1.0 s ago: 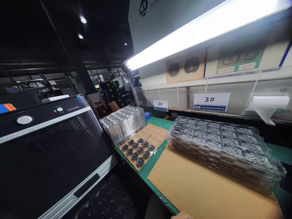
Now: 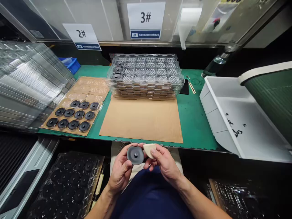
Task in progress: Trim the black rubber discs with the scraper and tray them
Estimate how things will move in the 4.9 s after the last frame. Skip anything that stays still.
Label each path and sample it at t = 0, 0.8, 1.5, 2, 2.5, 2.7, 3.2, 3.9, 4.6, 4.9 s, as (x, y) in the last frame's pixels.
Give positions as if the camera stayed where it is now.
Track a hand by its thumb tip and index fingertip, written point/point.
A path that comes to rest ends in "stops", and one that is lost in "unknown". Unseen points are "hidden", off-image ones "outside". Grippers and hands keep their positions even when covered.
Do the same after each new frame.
cream scraper: (150, 150) (151, 146) (147, 156) (145, 157) (144, 164) (145, 160) (145, 160) (142, 156) (137, 163) (137, 161)
black rubber disc: (136, 155) (134, 153) (135, 159) (135, 160) (136, 163) (134, 163) (136, 163) (138, 161) (138, 165) (138, 162)
left hand: (131, 161)/(137, 145) (132, 161)/(131, 142) (130, 162)/(135, 148) (128, 154)/(136, 149) (131, 153)/(141, 155) (130, 153)/(140, 154) (132, 153)/(142, 154) (133, 151)/(143, 150) (136, 151)/(145, 164) (135, 151)/(143, 157)
right hand: (150, 149)/(144, 151) (152, 146)/(149, 150) (148, 161)/(153, 170) (146, 162)/(152, 168) (145, 165)/(150, 170) (145, 163)/(150, 169) (146, 161)/(149, 164) (146, 157)/(144, 154) (142, 164)/(139, 161) (143, 161)/(140, 159)

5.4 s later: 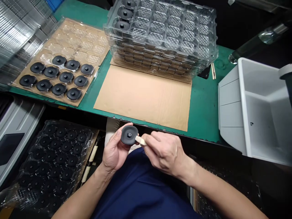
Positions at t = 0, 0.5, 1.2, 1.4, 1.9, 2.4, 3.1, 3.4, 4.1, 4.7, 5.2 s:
cream scraper: (141, 141) (144, 138) (141, 135) (133, 142) (132, 137) (136, 130) (133, 145) (134, 144) (124, 143) (132, 136) (132, 138)
black rubber disc: (130, 135) (134, 140) (131, 138) (135, 148) (132, 144) (124, 132) (123, 138) (124, 136) (126, 150) (117, 132) (120, 140)
left hand: (122, 128)/(130, 124) (127, 131)/(138, 130) (125, 130)/(135, 128) (133, 133)/(142, 142) (126, 131)/(140, 132) (118, 137)/(118, 120) (116, 136)/(123, 125) (117, 134)/(124, 124) (121, 134)/(134, 134) (117, 142)/(111, 122) (111, 135)/(122, 125)
right hand: (145, 141)/(145, 143) (149, 141)/(148, 142) (146, 138)/(147, 141) (139, 145)/(139, 141) (139, 139)/(138, 138) (138, 136)/(145, 144) (136, 144)/(144, 149) (137, 144)/(145, 149) (129, 148)/(134, 143) (133, 139)/(141, 146) (135, 141)/(141, 143)

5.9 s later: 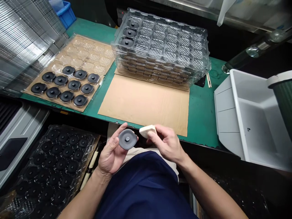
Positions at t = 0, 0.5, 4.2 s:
cream scraper: (147, 131) (150, 141) hidden
black rubber disc: (127, 139) (139, 143) hidden
clear plastic tray of discs: (228, 197) (228, 197) (232, 210)
left hand: (118, 136)/(125, 125) (138, 137)/(139, 130) unknown
right hand: (147, 132)/(145, 137) (151, 141)/(146, 144) outside

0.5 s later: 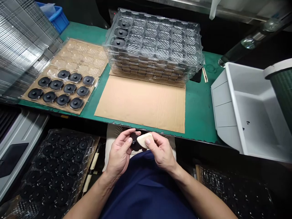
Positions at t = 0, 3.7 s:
clear plastic tray of discs: (235, 192) (234, 205)
right hand: (146, 139)/(142, 143) outside

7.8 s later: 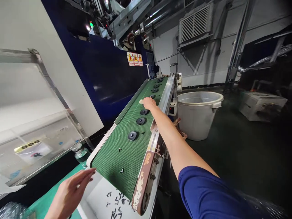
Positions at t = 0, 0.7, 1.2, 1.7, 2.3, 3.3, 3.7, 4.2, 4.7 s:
cream scraper: (142, 102) (136, 105) (136, 106) (77, 173) outside hidden hidden hidden hidden
black rubber disc: (133, 136) (137, 131) outside hidden hidden hidden hidden hidden hidden
black rubber disc: (141, 121) (139, 121) outside hidden hidden hidden hidden hidden hidden
black rubber disc: (144, 112) (144, 112) (143, 113) (83, 180) hidden hidden hidden hidden hidden
black rubber disc: (152, 97) hidden hidden hidden hidden outside stops
left hand: (94, 170)/(96, 170) (142, 120)/(139, 120) unknown
right hand: (143, 105)/(145, 103) (138, 107)/(138, 104) (137, 110)/(138, 107) (85, 170)/(79, 173) outside unknown

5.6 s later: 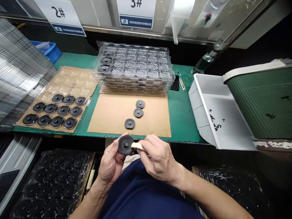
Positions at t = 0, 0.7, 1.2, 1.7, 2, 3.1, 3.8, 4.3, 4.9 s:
cream scraper: (138, 146) (136, 142) (128, 152) (133, 141) (131, 142) (123, 143) (124, 141) (122, 140) (121, 149)
black rubber disc: (126, 145) (131, 150) (131, 156) (124, 142) (129, 149) (114, 143) (119, 147) (116, 146) (110, 144)
left hand: (119, 139)/(127, 134) (126, 141)/(135, 144) (128, 141)/(135, 147) (115, 137)/(124, 132) (123, 138)/(131, 144) (106, 147)/(108, 132) (110, 144)/(119, 135) (108, 146)/(114, 134) (107, 153)/(103, 135)
right hand: (142, 147)/(140, 152) (141, 145)/(139, 146) (135, 149)/(128, 148) (136, 142)/(137, 145) (136, 142)/(135, 144) (126, 147)/(130, 153) (128, 143)/(131, 146) (124, 145)/(129, 149) (123, 151)/(125, 158)

